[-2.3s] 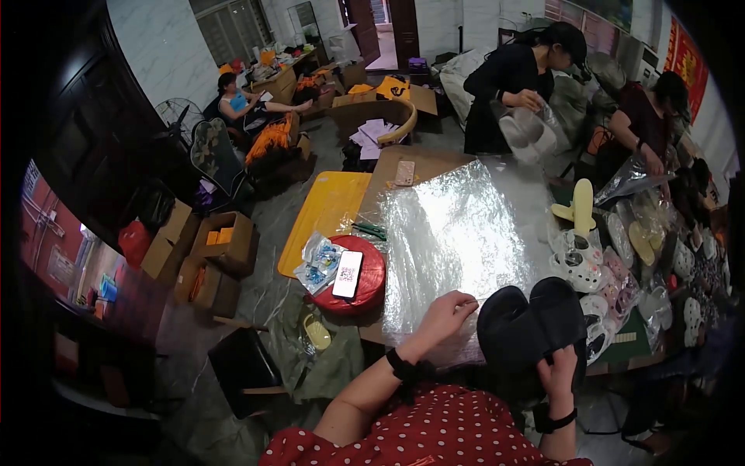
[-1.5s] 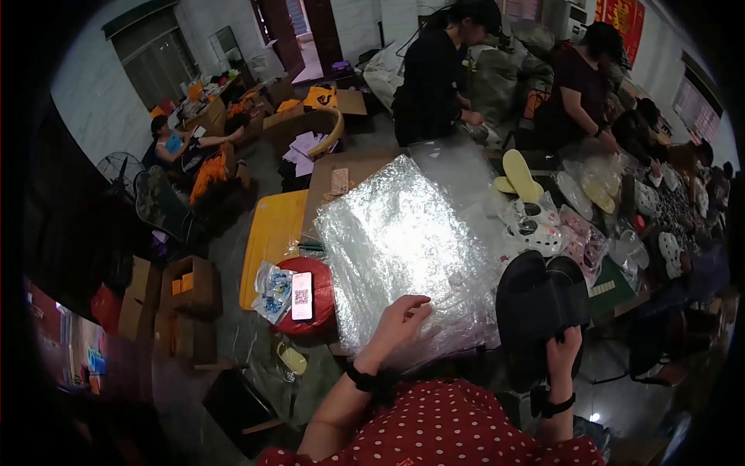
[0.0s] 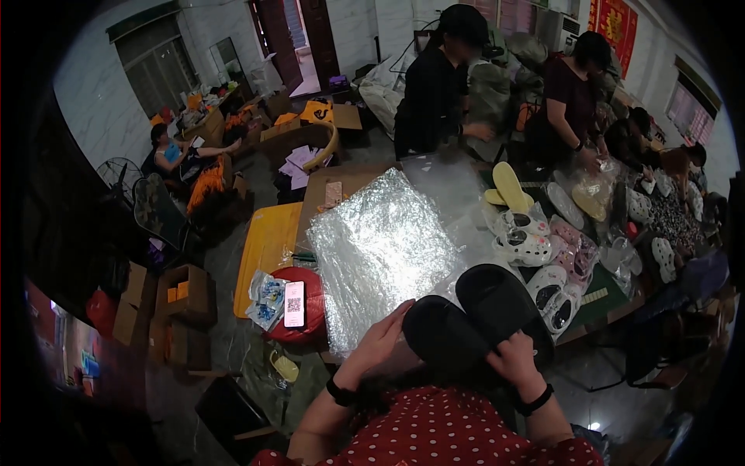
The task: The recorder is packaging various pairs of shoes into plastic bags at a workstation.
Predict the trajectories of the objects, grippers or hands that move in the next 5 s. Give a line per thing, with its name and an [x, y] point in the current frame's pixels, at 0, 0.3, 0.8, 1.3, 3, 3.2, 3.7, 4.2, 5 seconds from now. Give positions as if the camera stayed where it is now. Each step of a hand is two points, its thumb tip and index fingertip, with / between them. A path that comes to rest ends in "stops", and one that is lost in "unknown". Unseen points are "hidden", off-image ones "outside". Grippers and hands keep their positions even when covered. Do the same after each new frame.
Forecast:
pair of black slippers: [475, 326] [479, 327] [468, 319] [433, 295] [395, 273] [395, 272] [394, 273] [396, 274] [397, 283]
clear plastic bag: [387, 268] [391, 268] [401, 273] [404, 277] [394, 279] [395, 279] [394, 279] [396, 280] [399, 287]
left hand: [402, 320]/[409, 303] [408, 327]/[412, 300] [442, 343]/[457, 316] [449, 355]/[469, 330] [375, 337]/[368, 342] [380, 343]/[370, 344] [376, 337]/[370, 338] [375, 342]/[371, 341] [375, 335]/[361, 323]
right hand: [488, 354]/[496, 345] [485, 352]/[499, 350] [468, 348]/[478, 342] [440, 314]/[447, 310] [468, 298]/[466, 294] [470, 297]/[467, 292] [469, 299]/[468, 293] [471, 298]/[470, 292] [452, 300]/[457, 294]

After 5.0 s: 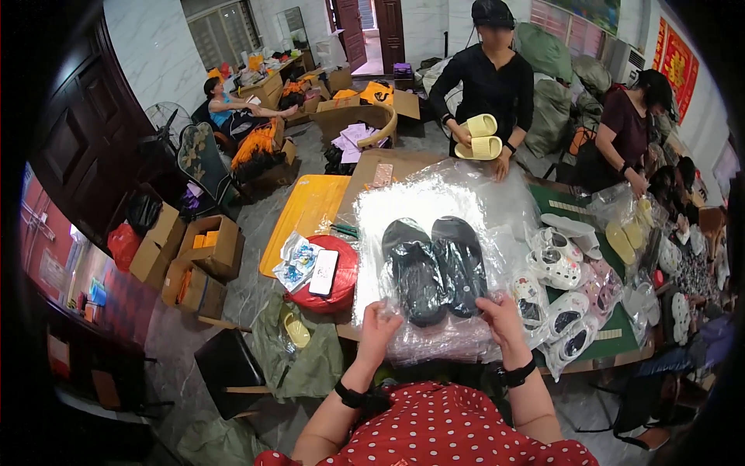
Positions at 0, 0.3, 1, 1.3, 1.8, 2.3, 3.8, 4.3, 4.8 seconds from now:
pair of black slippers: [434, 269] [422, 260] [377, 261] [282, 304] [270, 354] [300, 352] [303, 330] stops
clear plastic bag: [435, 274] [422, 266] [378, 265] [284, 307] [270, 354] [301, 354] [303, 330] stops
left hand: [399, 317]/[388, 302] [410, 311]/[409, 307] [389, 321]/[385, 301] [307, 347]/[302, 337] [282, 376]/[271, 371] [291, 363]/[292, 364] [385, 315]/[382, 293] [427, 322]/[418, 291] [419, 327]/[408, 297]
right hand: [480, 299]/[486, 295] [467, 312]/[477, 303] [427, 328]/[441, 322] [413, 328]/[415, 312] [449, 295]/[451, 291] [450, 301]/[450, 299] [493, 304]/[498, 301] [560, 285]/[563, 279] [568, 236]/[571, 232]

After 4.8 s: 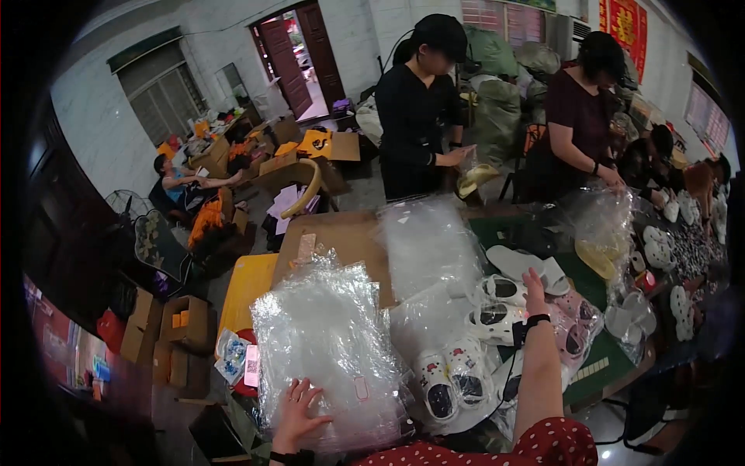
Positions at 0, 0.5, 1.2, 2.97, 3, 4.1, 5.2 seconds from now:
pair of light grey slippers: [526, 268] [533, 255] [308, 369] [331, 361] [331, 361] [425, 351] [368, 454]
left hand: [333, 418]/[321, 390] [337, 414]/[326, 386] [325, 415]/[287, 371] [320, 389]/[298, 368] [321, 390]/[295, 368] [326, 412]/[324, 398] [325, 370]/[328, 365]
right hand: [526, 277]/[532, 268] [555, 261]/[563, 249] [316, 392]/[301, 344] [352, 374]/[366, 355] [347, 375]/[362, 356] [433, 371]/[439, 356] [391, 465]/[379, 448]

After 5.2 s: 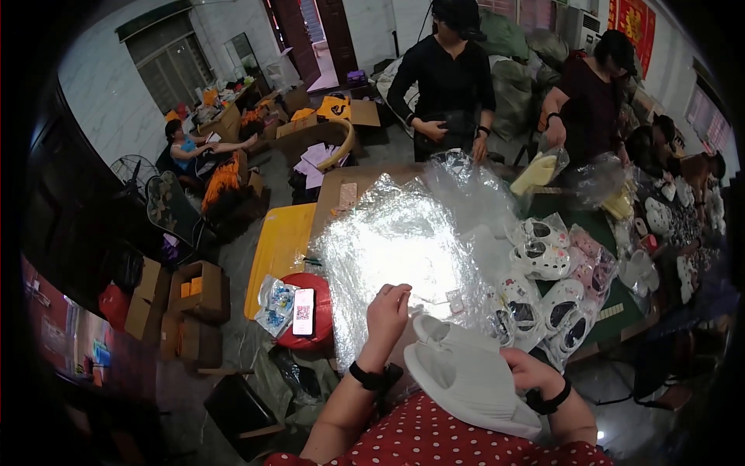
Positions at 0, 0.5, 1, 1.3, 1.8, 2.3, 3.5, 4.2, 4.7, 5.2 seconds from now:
pair of light grey slippers: [468, 373] [478, 332] [457, 323] [443, 318] [447, 323] [465, 320] [408, 258] [403, 277] [399, 277] [410, 289]
clear plastic bag: [398, 274] [390, 276] [389, 281] [378, 290] [339, 314] [340, 318] [350, 333] [372, 302] [371, 303] [384, 309]
left hand: [408, 294]/[410, 290] [413, 312]/[423, 291] [440, 333]/[456, 313] [437, 338]/[455, 318] [399, 307]/[401, 281] [404, 307]/[406, 280] [427, 368]/[452, 352] [391, 354]/[368, 334] [355, 340]/[349, 326] [361, 341]/[359, 332]
right hand: [492, 379]/[479, 362] [493, 345]/[494, 330] [471, 342]/[477, 331] [457, 338]/[461, 325] [448, 348]/[453, 336] [465, 348]/[470, 337] [411, 266]/[418, 259] [490, 306]/[488, 305] [479, 299]/[481, 297] [492, 325]/[486, 311]

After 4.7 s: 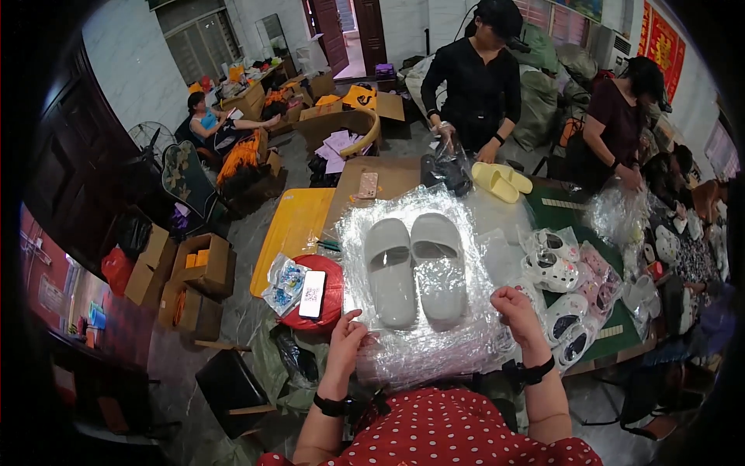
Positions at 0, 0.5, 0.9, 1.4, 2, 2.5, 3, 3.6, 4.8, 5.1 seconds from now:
pair of light grey slippers: [414, 268] [424, 282] [427, 284] [422, 271] [418, 271] [425, 276] [424, 270] [424, 266] [306, 385] [291, 380]
clear plastic bag: [417, 280] [424, 287] [428, 289] [423, 282] [421, 282] [427, 284] [427, 279] [424, 273] [306, 387] [291, 381]
left hand: [364, 326]/[359, 312] [370, 328]/[368, 319] [389, 339]/[385, 320] [382, 323]/[369, 296] [375, 332]/[370, 312] [373, 333]/[373, 307] [376, 323]/[373, 315] [400, 323]/[399, 309] [304, 401]/[301, 401] [277, 380]/[279, 383]
right hand: [492, 298]/[494, 297] [501, 326]/[497, 312] [488, 309]/[485, 313] [488, 288]/[489, 279] [491, 312]/[484, 294] [505, 301]/[503, 275] [502, 292]/[508, 285] [460, 323]/[463, 299] [439, 326]/[441, 321] [450, 333]/[452, 329]

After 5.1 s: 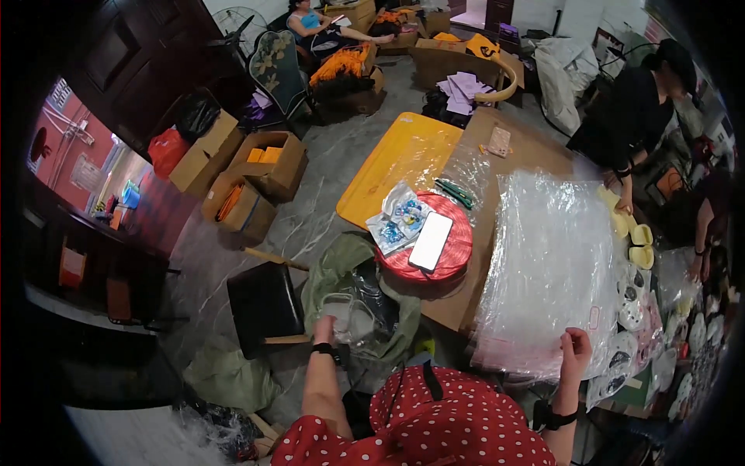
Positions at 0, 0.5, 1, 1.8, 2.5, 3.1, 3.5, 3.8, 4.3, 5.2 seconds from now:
pair of light grey slippers: [347, 319] [340, 306] [344, 309] [336, 306] [336, 306] hidden hidden hidden hidden hidden
clear plastic bag: [347, 320] [342, 308] [346, 309] [336, 306] [336, 306] hidden hidden hidden hidden hidden
green woven sack: [355, 301] [355, 301] [355, 301] [342, 304] [349, 311] [416, 324] stops
pair of yellow slippers: [641, 246] [641, 246] [641, 246] [641, 246] [641, 246] [641, 246] [641, 246] [641, 246] [645, 249] [673, 251]
left hand: [332, 316]/[333, 318] [356, 317]/[355, 317] [362, 320]/[354, 329] [304, 340]/[297, 338] [317, 320]/[293, 316] [549, 334]/[552, 291] [536, 339]/[540, 296] [524, 344]/[533, 298] [530, 342]/[539, 298] [543, 334]/[544, 289]
right hand: [565, 335]/[567, 332] [572, 339]/[573, 336] [586, 347]/[588, 344] [598, 335]/[599, 333] [601, 339]/[603, 337] [624, 332]/[624, 330] [643, 269]/[640, 265] [635, 245]/[631, 246] [635, 244]/[630, 245] [682, 307]/[680, 302]

